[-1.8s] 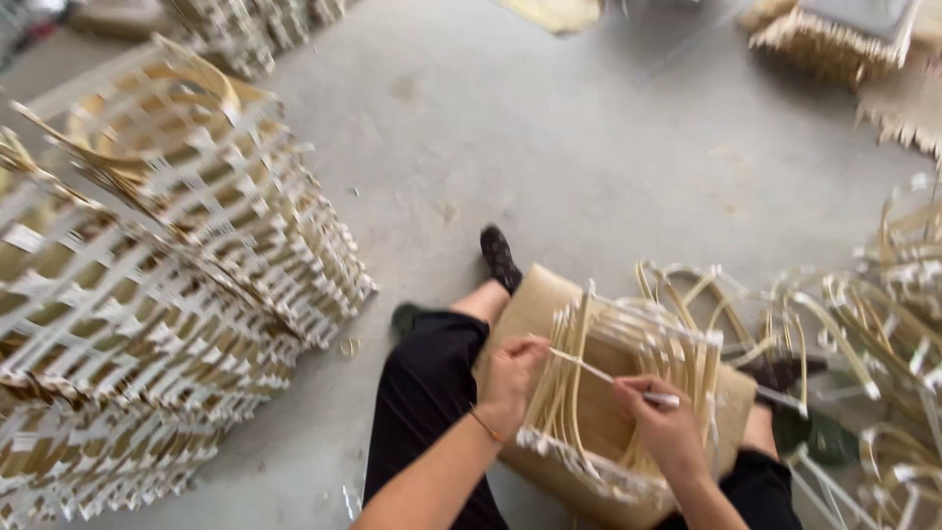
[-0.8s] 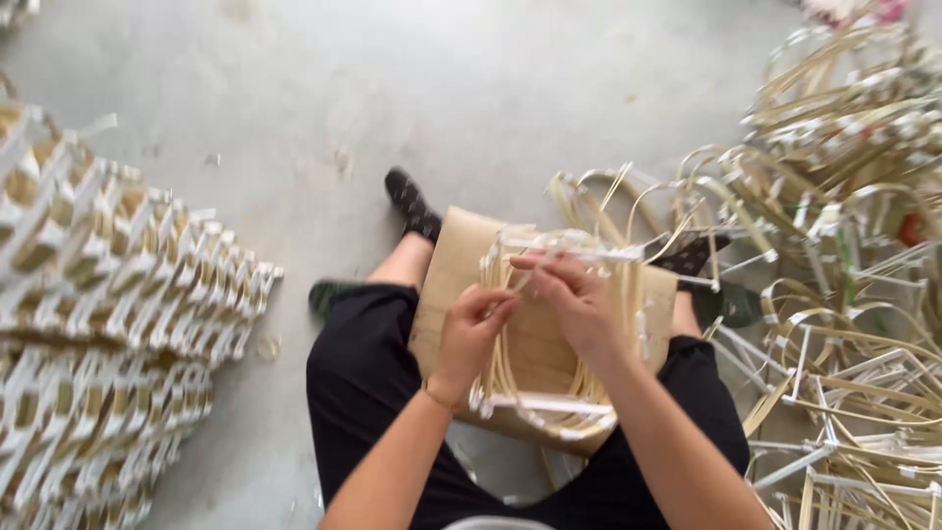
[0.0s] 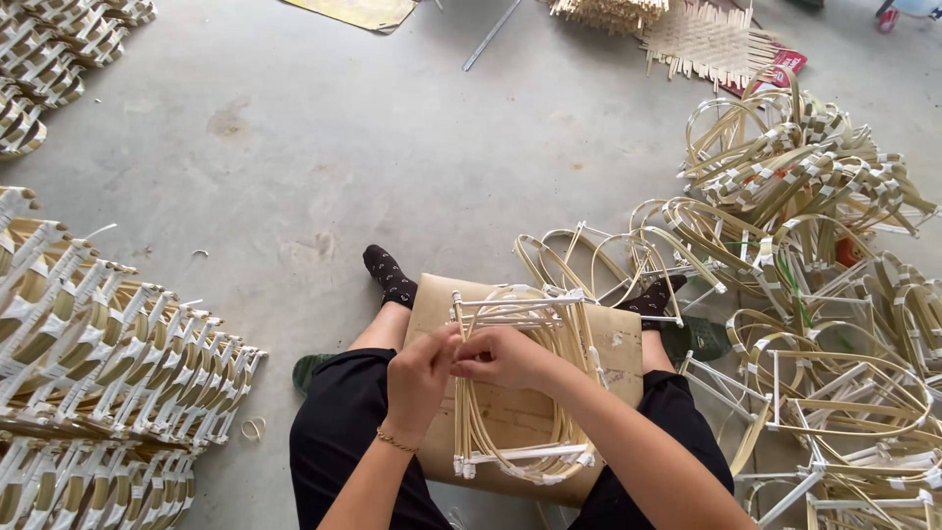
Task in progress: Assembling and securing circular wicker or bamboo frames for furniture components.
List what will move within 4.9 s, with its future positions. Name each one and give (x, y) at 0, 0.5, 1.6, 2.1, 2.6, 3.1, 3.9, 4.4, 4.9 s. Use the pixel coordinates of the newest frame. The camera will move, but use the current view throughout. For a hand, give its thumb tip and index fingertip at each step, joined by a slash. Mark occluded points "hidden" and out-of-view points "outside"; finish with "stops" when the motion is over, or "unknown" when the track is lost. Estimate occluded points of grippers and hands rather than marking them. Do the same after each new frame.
bundle of stacked bamboo frames: (525, 383) (525, 383) (491, 344) (234, 137) hidden hidden hidden hidden hidden
white tie strip: (453, 350) (438, 394) (449, 328) hidden hidden hidden hidden hidden hidden
bamboo arch frame with white crossbar: hidden hidden hidden hidden hidden hidden hidden (753, 410) (519, 404)
bamboo arch frame with white crossbar: hidden hidden hidden hidden hidden hidden hidden (787, 402) (535, 387)
left hand: (452, 344)/(455, 324) (462, 367)/(461, 362) (475, 404)/(422, 359) (119, 188)/(75, 165) unknown
right hand: (464, 370)/(461, 367) (465, 372)/(458, 370) (566, 360)/(570, 332) (608, 321)/(601, 294) unknown

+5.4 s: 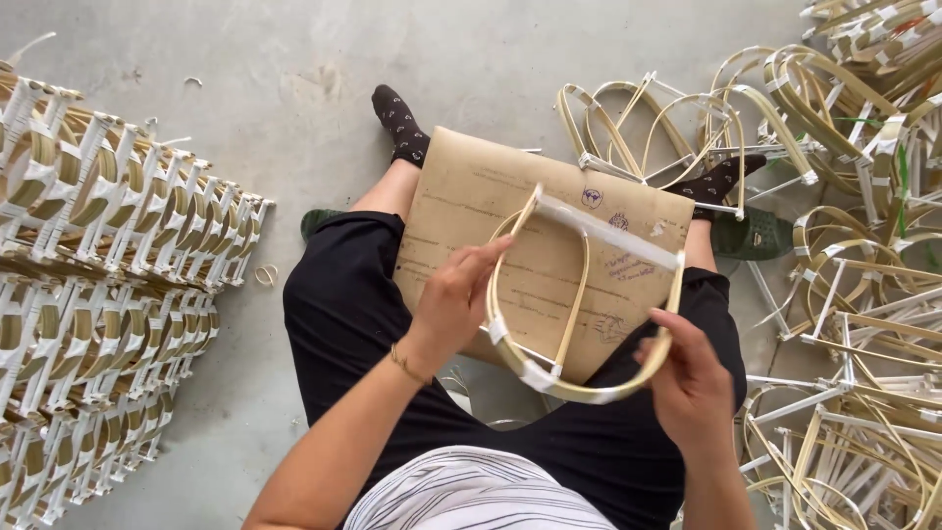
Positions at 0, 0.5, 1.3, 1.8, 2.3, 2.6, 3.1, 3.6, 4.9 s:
bamboo arch frame with white crossbar: (586, 294) (555, 280) (550, 263) (561, 276) stops
bamboo arch frame with white crossbar: hidden hidden hidden outside (795, 424) (777, 414) (897, 409) (821, 353) (590, 283)
bamboo arch frame with white crossbar: hidden hidden hidden outside (804, 430) (786, 419) (920, 429) (839, 385) (733, 337)
left hand: (487, 271)/(500, 237) (493, 285)/(487, 260) (471, 273)/(464, 250) (354, 272)/(351, 266) (454, 289)/(455, 276) (451, 301)/(451, 287) (683, 469)/(696, 405) (689, 432)/(669, 417) (520, 299)/(511, 278)
right hand: (642, 347)/(648, 310) (591, 300)/(606, 278) (675, 320)/(714, 299) outside (737, 409)/(748, 397) (722, 429)/(732, 415) outside (727, 440)/(727, 409) (631, 344)/(649, 318)

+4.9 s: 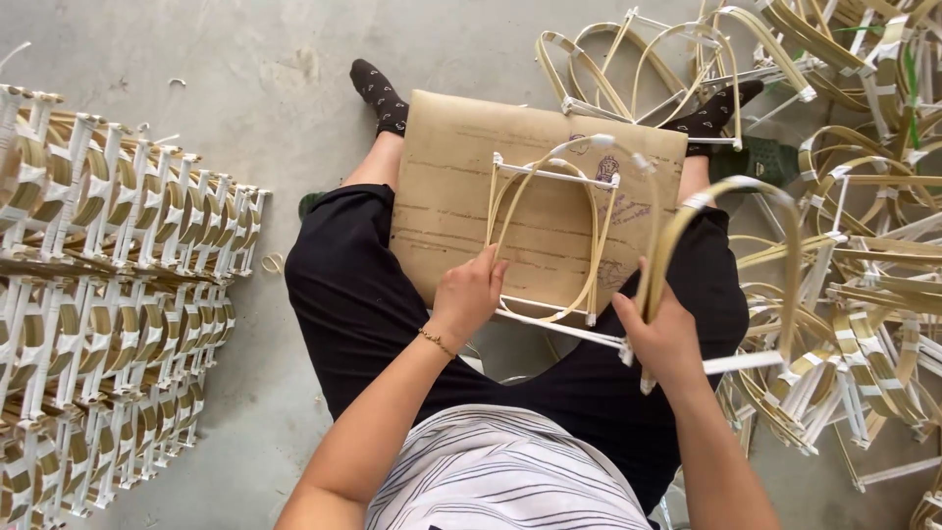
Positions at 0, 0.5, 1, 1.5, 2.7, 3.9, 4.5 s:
bamboo arch frame with white crossbar: (574, 243) (543, 243) stops
bamboo arch frame with white crossbar: (721, 280) (683, 261) (566, 271) (567, 211) (552, 230) stops
bamboo arch frame with white crossbar: hidden hidden hidden hidden (781, 361) (856, 299) (782, 384)
bamboo arch frame with white crossbar: hidden hidden hidden hidden (829, 372) outside (813, 428)
left hand: (506, 267)/(496, 247) (486, 266)/(471, 234) (485, 214)/(495, 195) (483, 251)/(473, 206) (478, 249)/(476, 239) (549, 301)/(551, 274) (673, 336)/(675, 297)
right hand: (619, 298)/(638, 272) (586, 277)/(602, 253) (596, 358)/(572, 333) (578, 296)/(622, 245) (773, 398)/(800, 399) outside outside

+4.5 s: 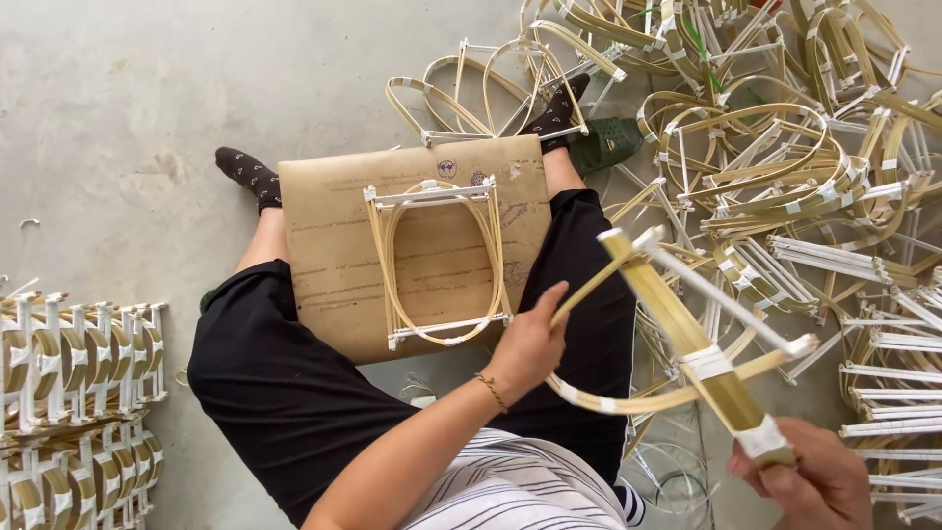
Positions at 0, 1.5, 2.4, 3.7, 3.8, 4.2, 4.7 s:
bamboo arch frame with white crossbar: (670, 324) (450, 263) (441, 261) (434, 253) stops
bamboo arch frame with white crossbar: (699, 353) (641, 301) (641, 301) (436, 249) (434, 247) stops
bamboo arch frame with white crossbar: hidden hidden hidden (650, 308) (650, 308) (650, 308) (684, 297)
left hand: (570, 315)/(563, 280) (381, 314)/(358, 270) (388, 298)/(368, 268) (367, 267)/(350, 236) (369, 266)/(353, 238) (379, 262)/(357, 235) (363, 268)/(346, 247)
right hand: (784, 468)/(756, 453) (547, 293)/(532, 271) (570, 286)/(600, 246) (499, 288)/(508, 241) (494, 281)/(501, 238) (490, 270)/(499, 237) (638, 275)/(651, 253)

